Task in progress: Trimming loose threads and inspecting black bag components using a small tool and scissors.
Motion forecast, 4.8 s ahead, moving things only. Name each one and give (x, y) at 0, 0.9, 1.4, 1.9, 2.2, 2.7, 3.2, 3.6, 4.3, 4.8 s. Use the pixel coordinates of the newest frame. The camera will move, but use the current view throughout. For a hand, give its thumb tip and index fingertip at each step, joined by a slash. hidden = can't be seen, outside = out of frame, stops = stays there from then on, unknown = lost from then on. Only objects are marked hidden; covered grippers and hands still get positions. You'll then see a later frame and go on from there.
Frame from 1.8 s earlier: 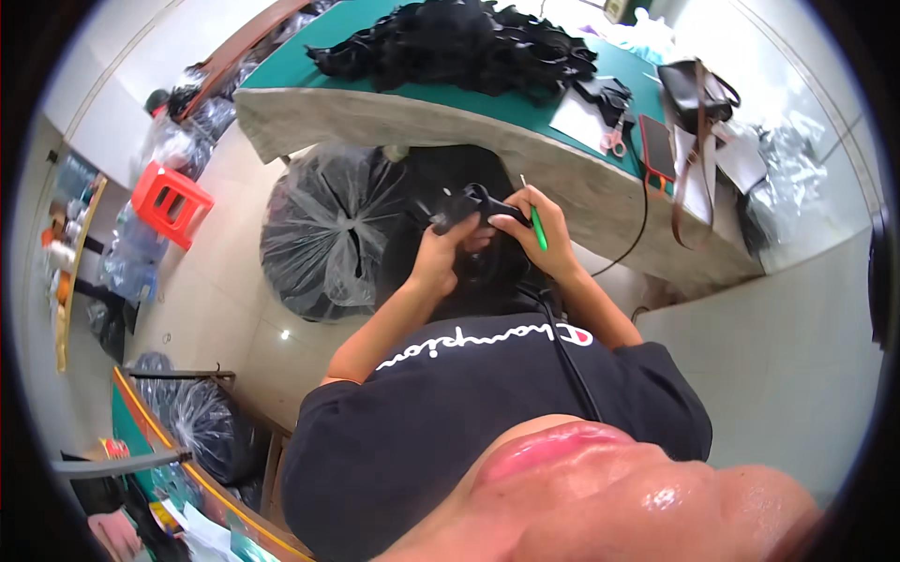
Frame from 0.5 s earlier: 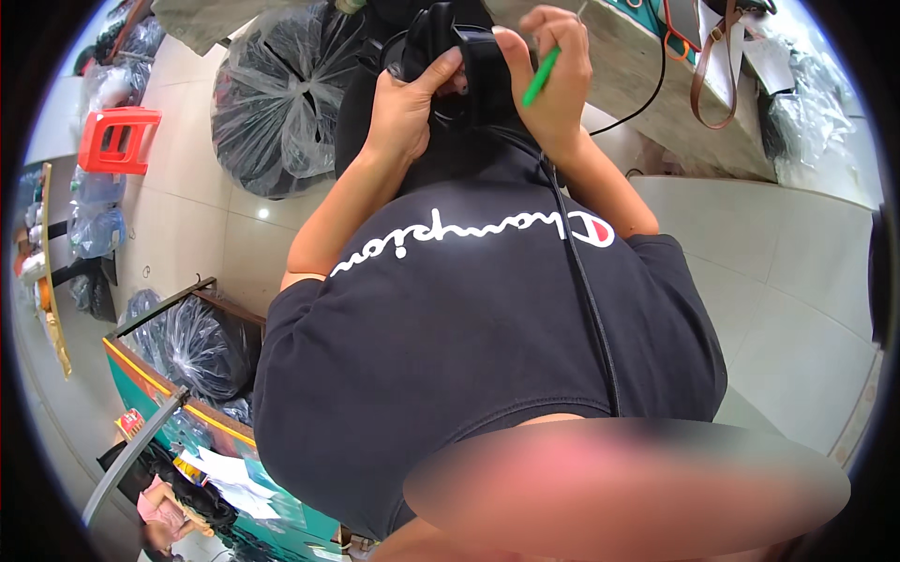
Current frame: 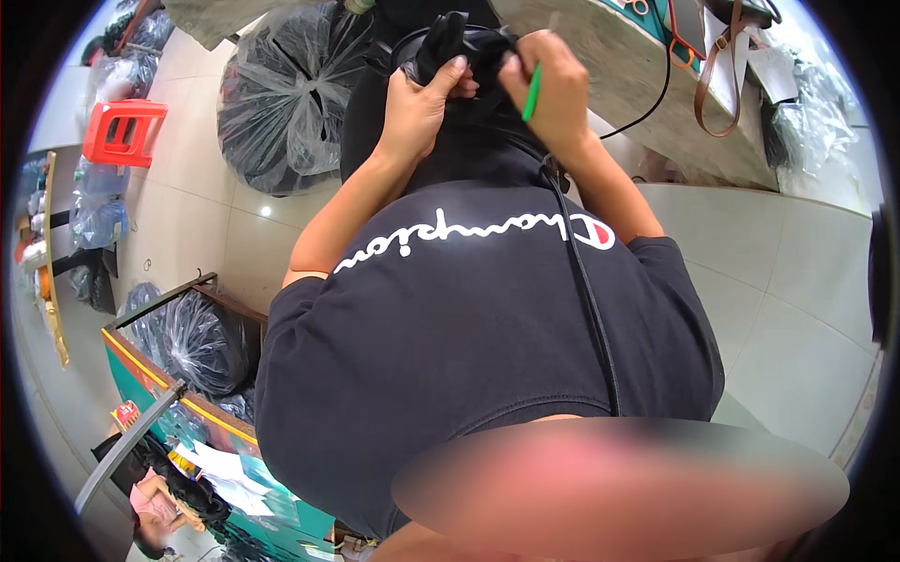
green-handled pick tool: (533, 89) (563, 95) (557, 84) (563, 80) (569, 81) (580, 165) (642, 91) (551, 57) (531, 56) outside
bunch of black leather bag components: (450, 56) (475, 78) (475, 85) (480, 97) (478, 92) (472, 82) (460, 75) (448, 59) (448, 67) (460, 18)
black fabric cutout strip: hidden hidden hidden hidden hidden (487, 116) (585, 105) hidden hidden hidden
left hand: (460, 59)/(466, 59) (438, 64)/(479, 60) (442, 45)/(469, 55) (453, 86)/(480, 92) (472, 93)/(484, 79) (444, 46)/(467, 50) (414, 41)/(448, 40) (393, 15)/(452, 14) (383, 41)/(445, 40) outside/(448, 19)
right hand: (514, 57)/(533, 58) (520, 63)/(521, 52) (521, 55)/(542, 53) (511, 52)/(536, 73) (501, 73)/(543, 75) (499, 148)/(563, 140) (587, 73)/(608, 66) (507, 48)/(531, 56) (489, 39)/(517, 47) outside

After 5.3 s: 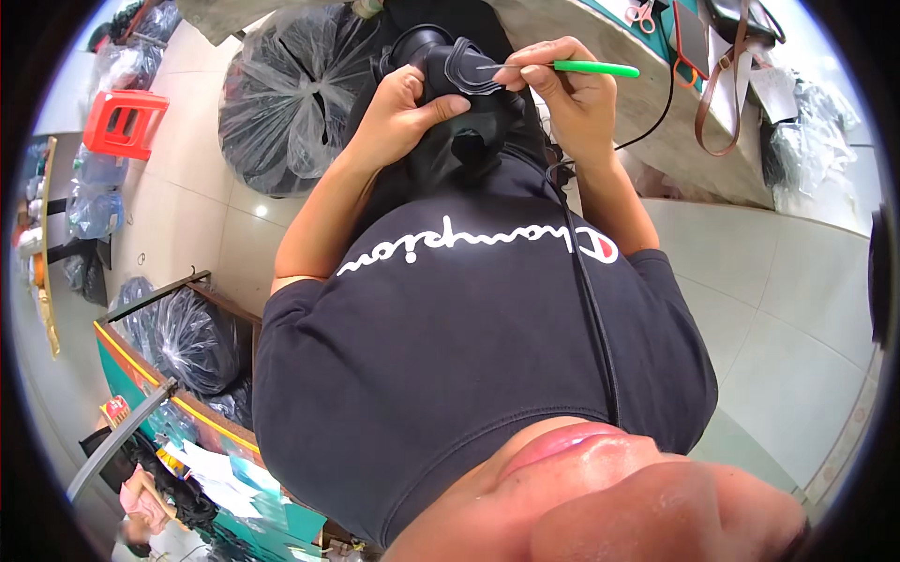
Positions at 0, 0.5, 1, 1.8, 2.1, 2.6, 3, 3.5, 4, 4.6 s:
green-handled pick tool: (581, 66) (571, 87) (765, 71) (635, 64) (534, 54) (531, 125) (778, 93) (589, 87) (552, 141) (580, 103)
bunch of black leather bag components: (456, 81) (456, 81) (465, 95) (482, 106) (470, 124) (455, 122) (472, 97) (464, 85) (455, 90) (461, 94)
left hand: (465, 99)/(470, 79) (474, 111)/(472, 83) (421, 138)/(421, 108) (459, 139)/(472, 102) (464, 155)/(430, 132) (473, 146)/(438, 126) (439, 126)/(451, 95) (468, 115)/(468, 85) (472, 122)/(469, 91) (469, 126)/(467, 102)
right hand: (519, 68)/(516, 62) (503, 96)/(508, 86) (749, 40)/(743, 33) (581, 77)/(573, 75) (484, 93)/(482, 91) (484, 87)/(481, 79) (753, 56)/(745, 53) (527, 90)/(524, 84) (505, 116)/(505, 106) (521, 113)/(521, 107)

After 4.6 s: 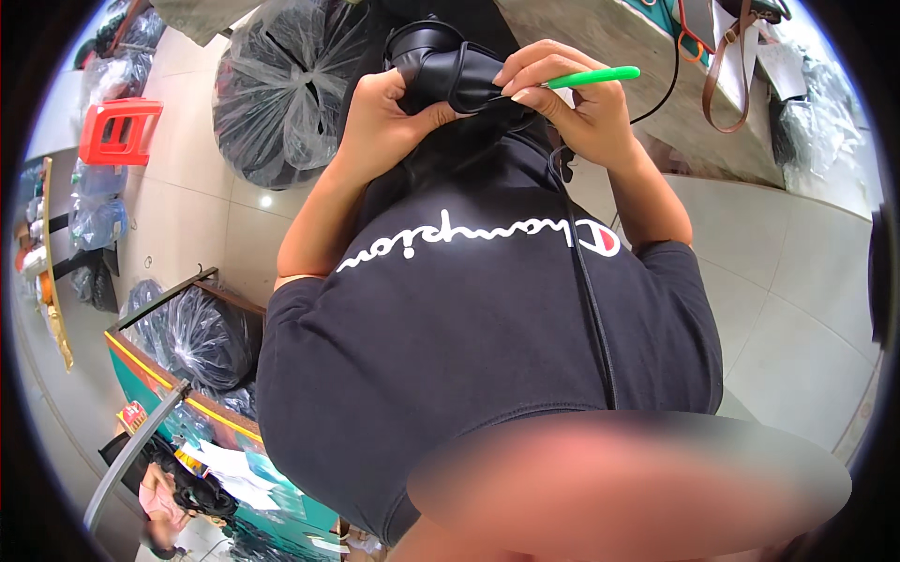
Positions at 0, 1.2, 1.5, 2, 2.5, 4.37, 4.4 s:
green-handled pick tool: (579, 80) (663, 13) (736, 50) (678, 23) (566, 75) hidden hidden
bunch of black leather bag components: (450, 77) (465, 81) (465, 70) (453, 76) (443, 54) outside outside
black fabric cutout strip: hidden (523, 24) (598, 8) (592, 56) hidden hidden hidden
left hand: (462, 109)/(458, 84) (471, 140)/(471, 59) (435, 136)/(436, 52) (440, 132)/(440, 46) (364, 28)/outside (432, 48)/(508, 55) (413, 43)/(483, 44)
right hand: (515, 93)/(515, 88) outside (716, 17)/(703, 8) (639, 20)/(637, 32) (504, 85)/(538, 71) unknown

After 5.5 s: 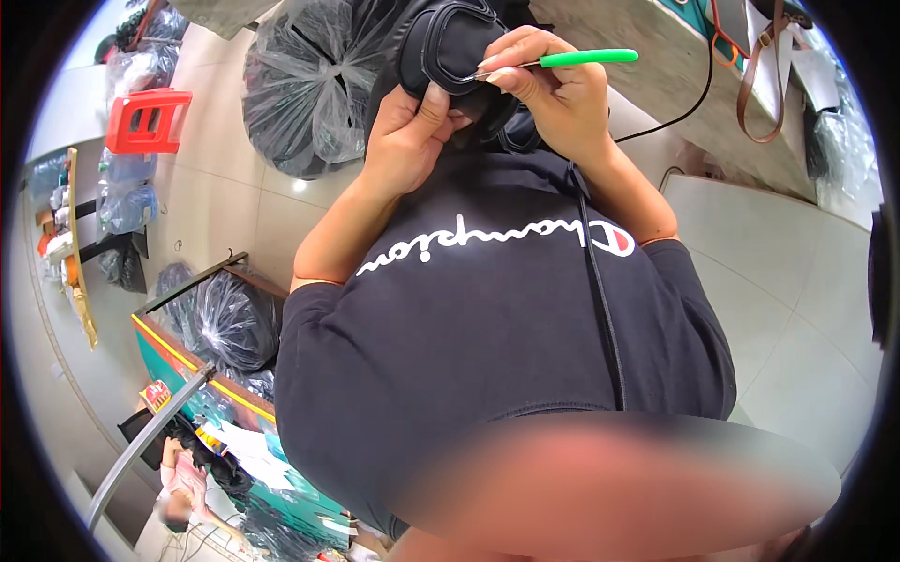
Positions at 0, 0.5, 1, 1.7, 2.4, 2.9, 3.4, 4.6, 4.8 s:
green-handled pick tool: (574, 58) (600, 94) (810, 64) (549, 0) (581, 2) (736, 39) (560, 48) (538, 129) (587, 51)
bunch of black leather bag components: (457, 59) (476, 70) (437, 66) (482, 80) (476, 75) (423, 68) (443, 61) (432, 68) (429, 74)
left hand: (432, 85)/(462, 61) (425, 96)/(455, 73) (326, 94)/(355, 63) (419, 60)/(449, 54) (416, 63)/(448, 66) (354, 58)/(378, 41) (426, 86)/(425, 55) (419, 88)/(436, 58) (445, 95)/(440, 68)
right hand: (491, 76)/(489, 64) (543, 24)/(539, 13) (797, 30)/(785, 19) (477, 19)/(476, 16) outside (710, 41)/(713, 38) (478, 74)/(476, 66) (485, 84)/(478, 74) (498, 65)/(494, 60)

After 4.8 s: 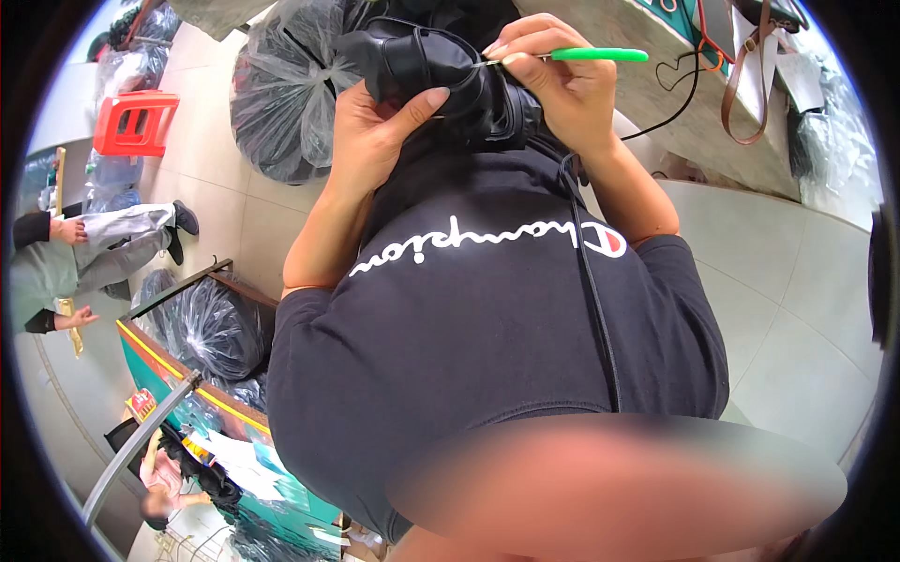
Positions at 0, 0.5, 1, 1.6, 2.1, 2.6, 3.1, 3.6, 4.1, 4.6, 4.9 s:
green-handled pick tool: (584, 55) (521, 106) (705, 12) outside (605, 26) (527, 108) (510, 111) (522, 98) (556, 216) (550, 84) (582, 23)
bunch of black leather bag components: (429, 73) (425, 79) (470, 76) (473, 98) (457, 116) (464, 114) (447, 111) (457, 95) (461, 84) (442, 97) (467, 60)
black fabric cutout strip: hidden hidden (530, 19) (558, 55) (544, 105) hidden hidden hidden hidden hidden hidden
left hand: (443, 95)/(439, 68) (445, 100)/(438, 76) (451, 145)/(454, 93) (417, 112)/(448, 143) (487, 97)/(480, 89) (459, 50)/(473, 62) (439, 54)/(464, 68) (442, 62)/(465, 71) (409, 46)/(448, 29) (376, 44)/(440, 70) (334, 32)/(412, 25)
right hand: (497, 66)/(493, 61) (474, 87)/(469, 77) outside (649, 10)/(632, 15) (595, 72)/(591, 63) (487, 74)/(482, 50) (480, 87)/(472, 63) (486, 66)/(494, 56) (487, 164)/(523, 178) (499, 91)/(523, 67) outside

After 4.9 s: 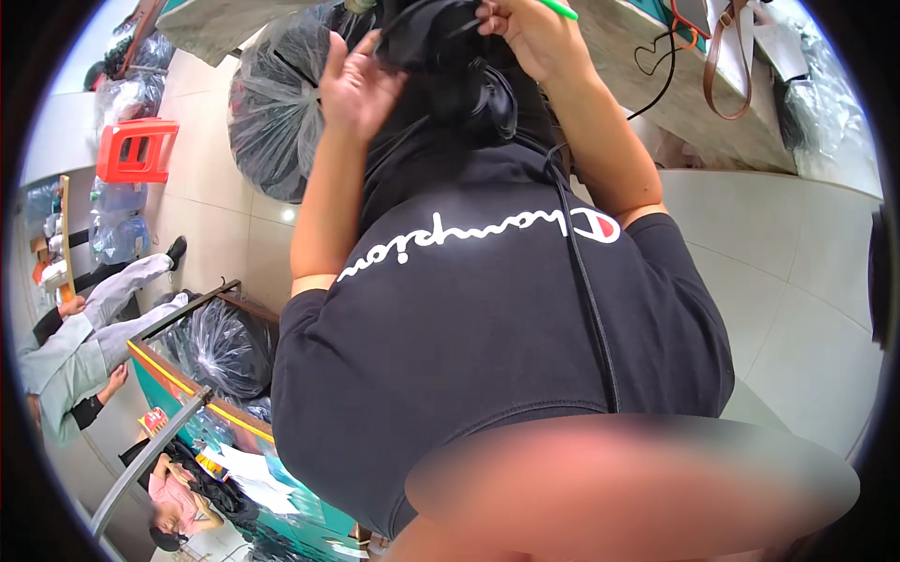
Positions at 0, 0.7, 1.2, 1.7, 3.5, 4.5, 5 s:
green-handled pick tool: (555, 7) (516, 30) (511, 34) (703, 10) outside (526, 41) (514, 86)
bunch of black leather bag components: (447, 56) (410, 62) (416, 65) (427, 57) (449, 57) (433, 52) (441, 58)
left hand: (318, 42)/(391, 28) (343, 63)/(400, 33) (354, 69)/(404, 44) (339, 71)/(395, 38) (379, 51)/(431, 54) (388, 55)/(432, 37) (416, 45)/(445, 53)
right hand: outside (439, 53)/(437, 45) (439, 59)/(434, 48) outside outside (464, 59)/(464, 51) (474, 56)/(468, 44)

